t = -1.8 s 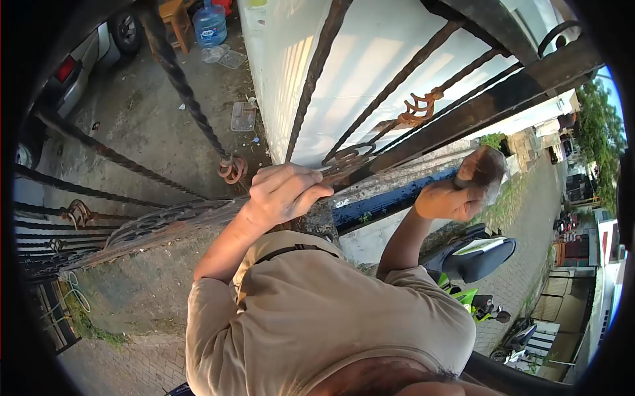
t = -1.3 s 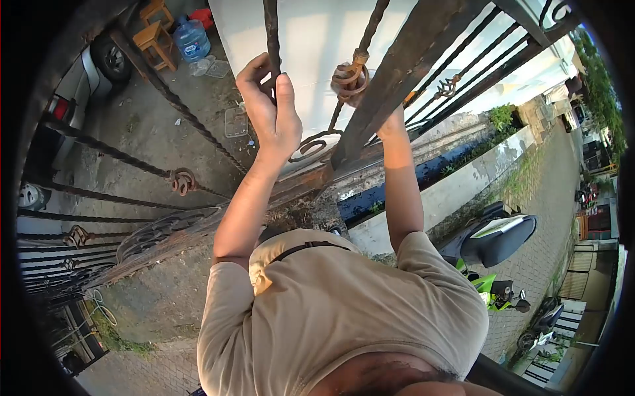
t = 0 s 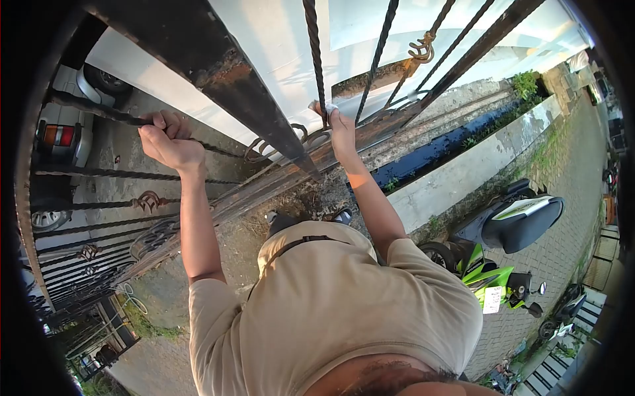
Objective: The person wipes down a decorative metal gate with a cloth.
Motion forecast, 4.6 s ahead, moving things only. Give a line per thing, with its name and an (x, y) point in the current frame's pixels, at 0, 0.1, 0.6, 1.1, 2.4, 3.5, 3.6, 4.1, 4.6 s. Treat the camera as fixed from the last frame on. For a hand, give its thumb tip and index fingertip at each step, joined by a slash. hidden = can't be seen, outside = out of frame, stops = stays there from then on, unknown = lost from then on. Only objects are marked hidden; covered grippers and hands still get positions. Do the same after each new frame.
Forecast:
stained white cloth: (323, 109) (323, 92) (310, 44) (316, 74) (337, 133) (455, 132) (452, 102) (421, 74) (422, 69)
left hand: (140, 128)/(163, 122) (140, 127)/(163, 122) (140, 138)/(165, 124) (140, 137)/(166, 121) (137, 155)/(147, 110) (383, 47)/(368, 43) (391, 46)/(367, 45) (403, 49)/(376, 47) (393, 48)/(372, 46)
right hand: (334, 106)/(318, 103) (337, 97)/(317, 92) (338, 29)/(311, 43) (328, 75)/(319, 70) (342, 136)/(336, 144) (459, 133)/(454, 129) (456, 107)/(452, 99) (434, 68)/(422, 65) (434, 52)/(422, 53)

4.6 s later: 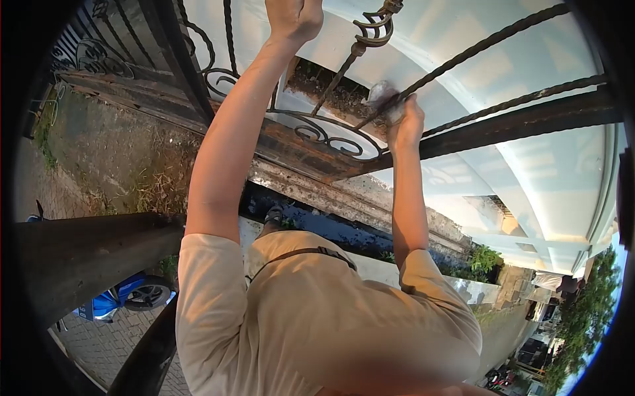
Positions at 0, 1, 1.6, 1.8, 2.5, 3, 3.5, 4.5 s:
stained white cloth: (384, 100) (359, 194) (257, 118) (235, 138) (303, 146) (312, 152) (289, 144) (304, 152)
left hand: outside (356, 176)/(351, 149) (256, 127)/(243, 121) (245, 146)/(230, 140) (310, 156)/(299, 143) (318, 157)/(319, 153) (277, 145)/(286, 134) (293, 149)/(301, 143)
right hand: (414, 94)/(400, 85) (366, 189)/(360, 184) (471, 144)/(467, 133) (467, 144)/(456, 125) (466, 147)/(462, 131) (464, 145)/(457, 128) (460, 146)/(455, 129) (456, 145)/(449, 135)

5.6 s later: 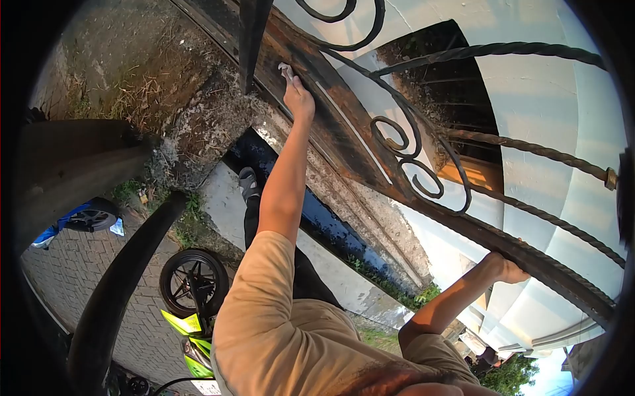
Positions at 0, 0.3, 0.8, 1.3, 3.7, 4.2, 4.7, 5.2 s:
stained white cloth: (286, 72) (352, 153) (440, 286) (529, 317) hidden hidden hidden (537, 284)
left hand: (293, 80)/(296, 84) (355, 161)/(352, 156) (439, 292)/(448, 274) (577, 326)/(580, 316) (560, 313)/(559, 302) unknown
right hand: (534, 265)/(532, 252) (535, 269)/(534, 251) (460, 286)/(447, 271) (527, 321)/(527, 316) (517, 287)/(518, 281) unknown

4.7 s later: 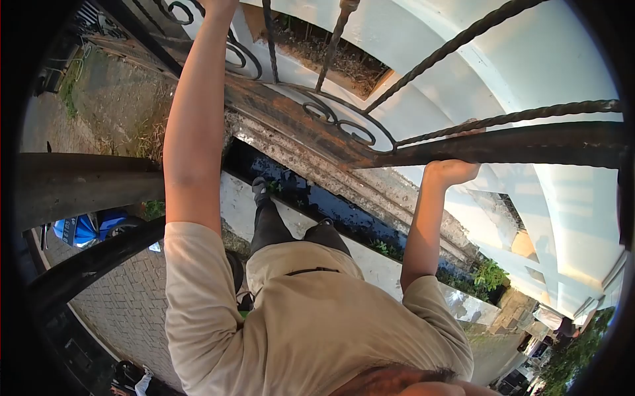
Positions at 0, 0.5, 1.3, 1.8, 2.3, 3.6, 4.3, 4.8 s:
stained white cloth: hidden (478, 99) (523, 85) (551, 77) hidden hidden hidden hidden

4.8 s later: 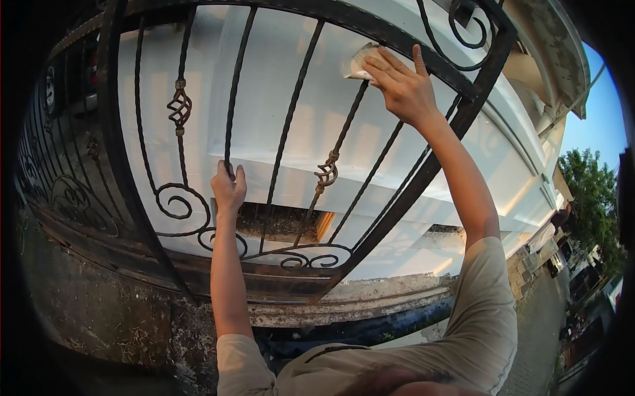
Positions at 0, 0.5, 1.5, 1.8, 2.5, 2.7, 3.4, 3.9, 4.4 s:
stained white cloth: (363, 62) (340, 120) (344, 86) (344, 143) (355, 102) (349, 121) (340, 138) (346, 191) (318, 162)
left hand: (239, 165)/(232, 173) (239, 166)/(232, 173) (238, 165)/(232, 173) (238, 165)/(232, 173) (239, 167)/(232, 171) (238, 166)/(231, 170) (239, 166)/(233, 171) (258, 177)/(238, 165) (330, 163)/(325, 166)
right hand: (369, 92)/(363, 79) (360, 121)/(350, 111) (358, 110)/(349, 101) (349, 144)/(347, 131) (375, 97)/(361, 94) (369, 106)/(352, 101) (361, 124)/(349, 132) (361, 201)/(350, 204) (423, 212)/(424, 204)

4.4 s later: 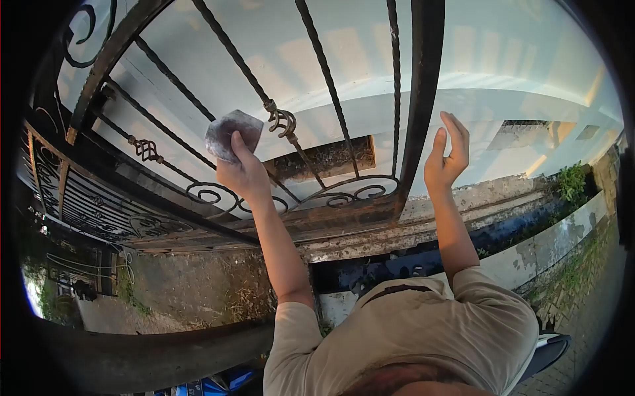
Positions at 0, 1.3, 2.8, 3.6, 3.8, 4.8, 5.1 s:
stained white cloth: (233, 136) (261, 117) (443, 153) (421, 162) (417, 140) (414, 161) (405, 145)
left hand: (243, 130)/(253, 128) (267, 124)/(273, 140) (436, 153)/(430, 149) (390, 67)/(391, 65) (391, 68)/(386, 57) (393, 74)/(375, 67) (377, 76)/(370, 76)
right hand: (432, 128)/(434, 114) (416, 121)/(420, 111) (450, 150)/(440, 148) (421, 161)/(413, 152) (422, 151)/(415, 142) (413, 160)/(404, 163) (417, 148)/(405, 150)

